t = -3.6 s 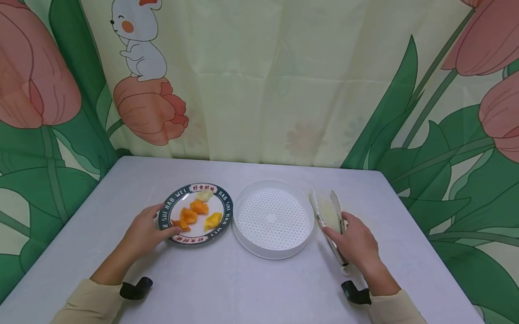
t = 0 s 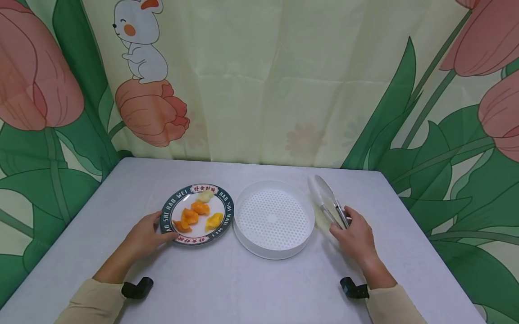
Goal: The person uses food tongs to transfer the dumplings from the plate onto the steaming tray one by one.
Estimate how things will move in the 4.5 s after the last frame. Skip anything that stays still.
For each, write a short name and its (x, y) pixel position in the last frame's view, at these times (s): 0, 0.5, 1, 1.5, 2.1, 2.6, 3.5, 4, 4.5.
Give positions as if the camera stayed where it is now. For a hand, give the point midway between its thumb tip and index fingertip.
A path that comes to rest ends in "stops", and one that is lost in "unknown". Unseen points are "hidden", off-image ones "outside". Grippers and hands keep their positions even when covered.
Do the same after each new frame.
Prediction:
metal food tongs with white tips: (331, 205) (332, 202) (323, 201) (306, 207) (276, 214) (256, 217) (245, 216) (238, 215) (240, 215)
right hand: (343, 216) (342, 214) (333, 215) (319, 217) (294, 219) (273, 220) (261, 217) (254, 216) (255, 218)

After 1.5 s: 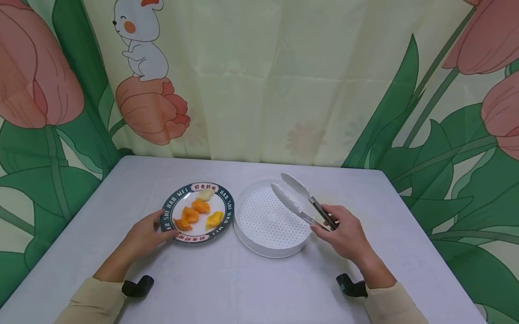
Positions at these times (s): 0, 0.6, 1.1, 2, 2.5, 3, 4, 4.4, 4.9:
metal food tongs with white tips: (307, 206) (277, 212) (256, 216) (245, 214) (238, 214) (241, 213) (263, 198) (288, 191) (307, 195)
yellow dumpling: (215, 220) (215, 220) (215, 220) (215, 220) (215, 218) (209, 220) (226, 194) (251, 183) (275, 186)
right hand: (319, 216) (294, 218) (273, 219) (262, 216) (254, 215) (255, 216) (281, 203) (304, 198) (321, 202)

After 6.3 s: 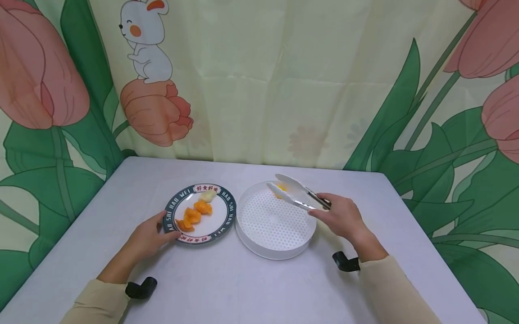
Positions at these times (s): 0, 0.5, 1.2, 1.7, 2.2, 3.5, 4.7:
metal food tongs with white tips: (302, 196) (268, 203) (243, 209) (233, 211) (231, 213) (241, 205) (285, 200)
orange dumpling: (203, 207) (203, 207) (203, 207) (203, 207) (203, 206) (212, 192) (256, 182)
right hand: (316, 204) (286, 210) (258, 217) (247, 218) (242, 219) (256, 213) (299, 208)

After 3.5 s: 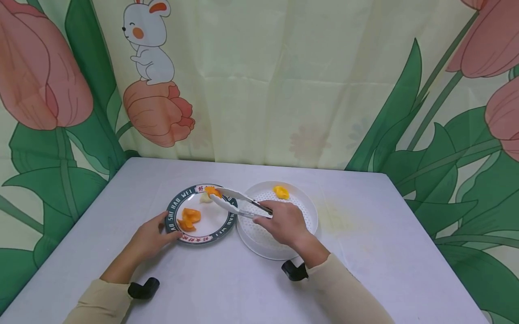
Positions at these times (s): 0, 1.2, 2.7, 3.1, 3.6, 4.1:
metal food tongs with white tips: (242, 205) (286, 200) (288, 203) (274, 202) (250, 197) (240, 197)
orange dumpling: (213, 193) (257, 182) (263, 193) stops
right hand: (257, 213) (300, 209) (304, 212) (289, 208) (265, 204) (250, 203)

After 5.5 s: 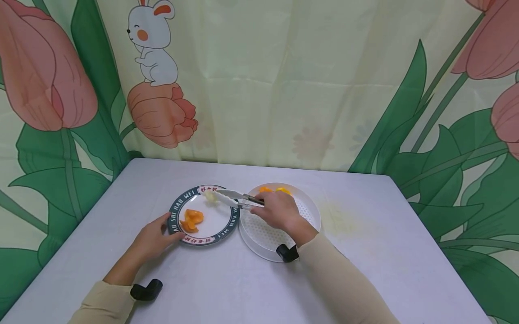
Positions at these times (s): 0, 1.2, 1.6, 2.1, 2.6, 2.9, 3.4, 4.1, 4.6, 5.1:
metal food tongs with white tips: (242, 200) (286, 204) (300, 204) (308, 205) (308, 206) (309, 206) (305, 209) (299, 206) (281, 210) (252, 214)
cream white dumpling: (211, 196) (249, 190) (266, 190) (277, 190) (279, 193) (279, 193) (278, 198) stops
right hand: (255, 208) (302, 212) (317, 213) (322, 214) (323, 216) (323, 216) (319, 220) (315, 215) (295, 219) (265, 222)

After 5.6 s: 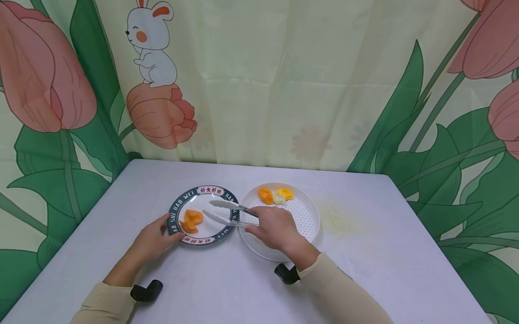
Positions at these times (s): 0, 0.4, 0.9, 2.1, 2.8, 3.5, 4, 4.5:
metal food tongs with white tips: (234, 215) (226, 217) (220, 219) (233, 212) (270, 208) (289, 208) (289, 211) (285, 213)
orange dumpling: (194, 217) (194, 217) (194, 217) (205, 205) (240, 196) (259, 195) (260, 201) (256, 203)
right hand: (249, 222) (240, 224) (233, 225) (246, 220) (284, 217) (306, 219) (304, 223) (299, 225)

